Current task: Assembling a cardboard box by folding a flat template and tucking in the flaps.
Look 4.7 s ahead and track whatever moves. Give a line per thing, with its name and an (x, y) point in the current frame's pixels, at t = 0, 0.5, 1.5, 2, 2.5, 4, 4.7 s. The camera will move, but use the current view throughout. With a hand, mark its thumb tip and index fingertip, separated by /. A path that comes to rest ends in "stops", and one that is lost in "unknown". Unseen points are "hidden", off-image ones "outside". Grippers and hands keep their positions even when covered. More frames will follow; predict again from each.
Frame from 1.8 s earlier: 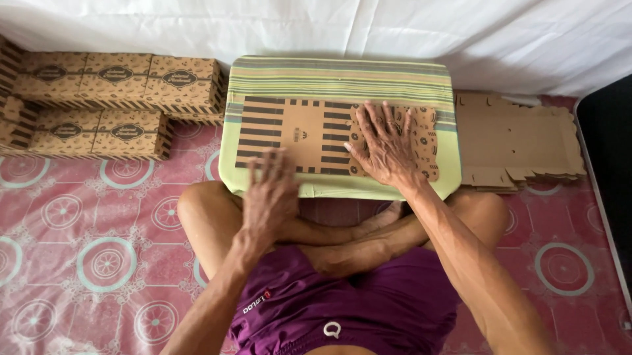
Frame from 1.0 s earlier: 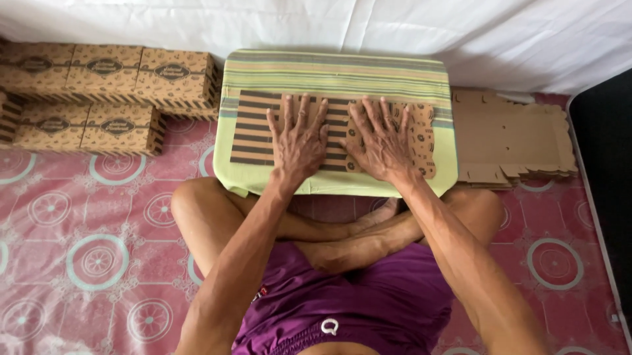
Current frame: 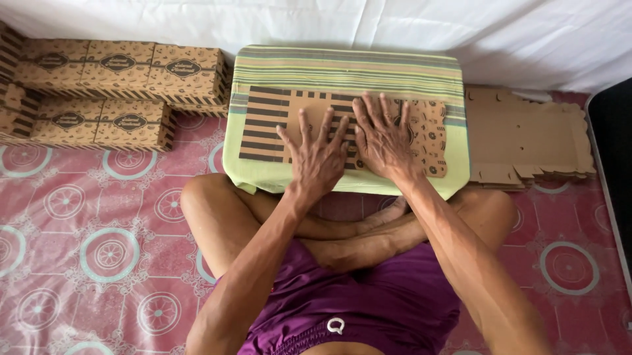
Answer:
left hand: (345, 142)/(347, 119) (317, 116)/(319, 92) (351, 125)/(348, 100) (363, 152)/(361, 123) (364, 154)/(358, 123) (365, 165)/(353, 130) (361, 188)/(351, 151)
right hand: (359, 128)/(354, 100) (384, 139)/(387, 109) (368, 133)/(366, 103) (369, 122)/(368, 95) (371, 119)/(369, 96) stops

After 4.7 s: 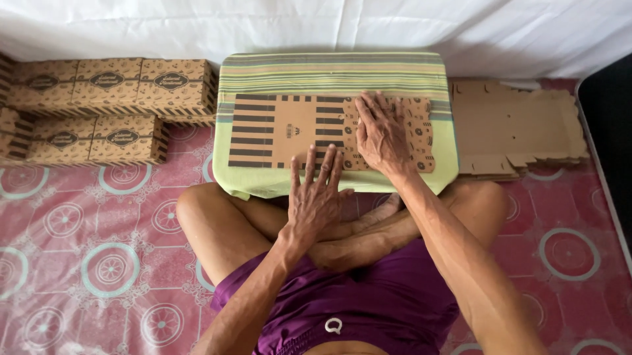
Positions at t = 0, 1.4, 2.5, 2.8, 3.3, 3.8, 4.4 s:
left hand: (353, 190)/(340, 153) (309, 125)/(293, 97) (267, 121)/(247, 93) (270, 120)/(248, 93) (271, 118)/(251, 95) (326, 131)/(307, 104) (368, 131)/(352, 100)
right hand: (363, 122)/(357, 100) (360, 124)/(358, 99) (382, 139)/(390, 105) stops

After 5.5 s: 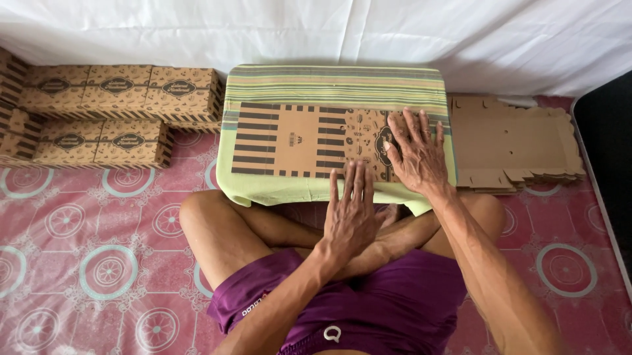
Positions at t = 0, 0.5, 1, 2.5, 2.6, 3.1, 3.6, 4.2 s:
left hand: (393, 211)/(369, 167) (393, 190)/(365, 154) (393, 171)/(365, 140) (382, 161)/(367, 132) (382, 168)/(367, 137) (370, 208)/(367, 169) (374, 164)/(371, 137) (331, 140)/(324, 111)

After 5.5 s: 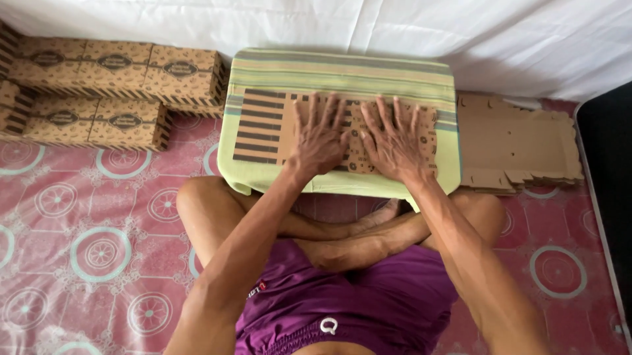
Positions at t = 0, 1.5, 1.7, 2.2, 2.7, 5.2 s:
printed brown cardboard box template: (337, 135) (337, 132) (333, 138) (335, 135) (333, 71) (352, 150)
left hand: (348, 134)/(341, 103) (266, 111)/(255, 86) (265, 110)/(252, 88) (249, 99)/(241, 94) (233, 91)/(223, 90) (261, 157)/(262, 154)
right hand: (364, 133)/(363, 105) (414, 113)/(412, 99) (414, 113)/(412, 102) (418, 102)/(414, 97) (450, 75)/(446, 72) unknown

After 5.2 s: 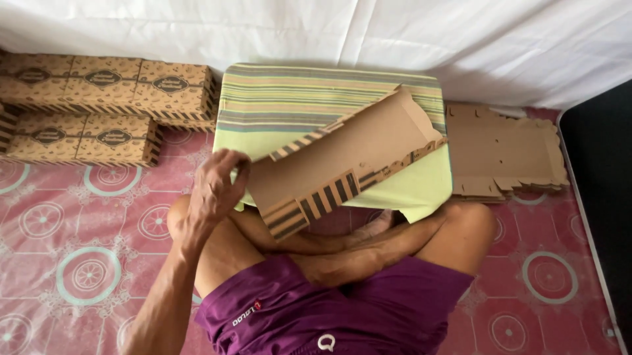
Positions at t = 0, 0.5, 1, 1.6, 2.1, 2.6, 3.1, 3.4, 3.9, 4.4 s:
printed brown cardboard box template: (343, 158) (352, 155) (351, 165) (342, 164) (324, 160) (318, 152) (316, 155) (314, 123) (313, 121) (311, 119)
left hand: (251, 167)/(251, 164) (300, 152)/(283, 133) (296, 160)/(284, 164) (271, 170)/(270, 178) (285, 174)/(271, 166) (271, 175)/(264, 159) (269, 170)/(255, 156) (267, 143)/(268, 137) (264, 136)/(252, 130) (282, 189)/(244, 137)

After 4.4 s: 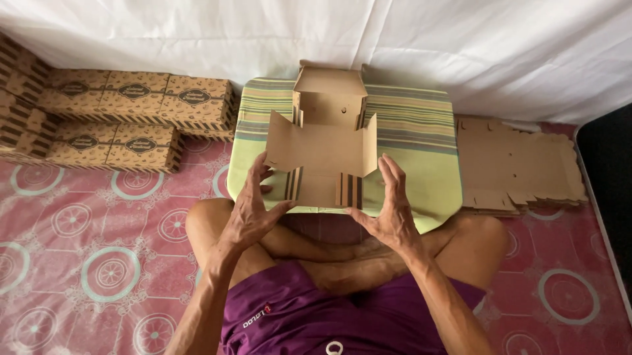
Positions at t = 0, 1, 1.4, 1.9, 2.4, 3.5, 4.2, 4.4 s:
left hand: (295, 202)/(263, 152) (303, 173)/(298, 185) (303, 166)/(299, 183) (299, 147)/(292, 165) (293, 145)/(289, 159) (291, 179)/(279, 172) (298, 177)/(286, 176) (294, 174)/(289, 180)
right hand: (343, 210)/(379, 158) (385, 162)/(390, 167) (310, 192)/(310, 181) (294, 188)/(302, 185) (297, 179)/(305, 180) (303, 177)/(302, 180) (301, 177)/(302, 178) (302, 174)/(302, 169)

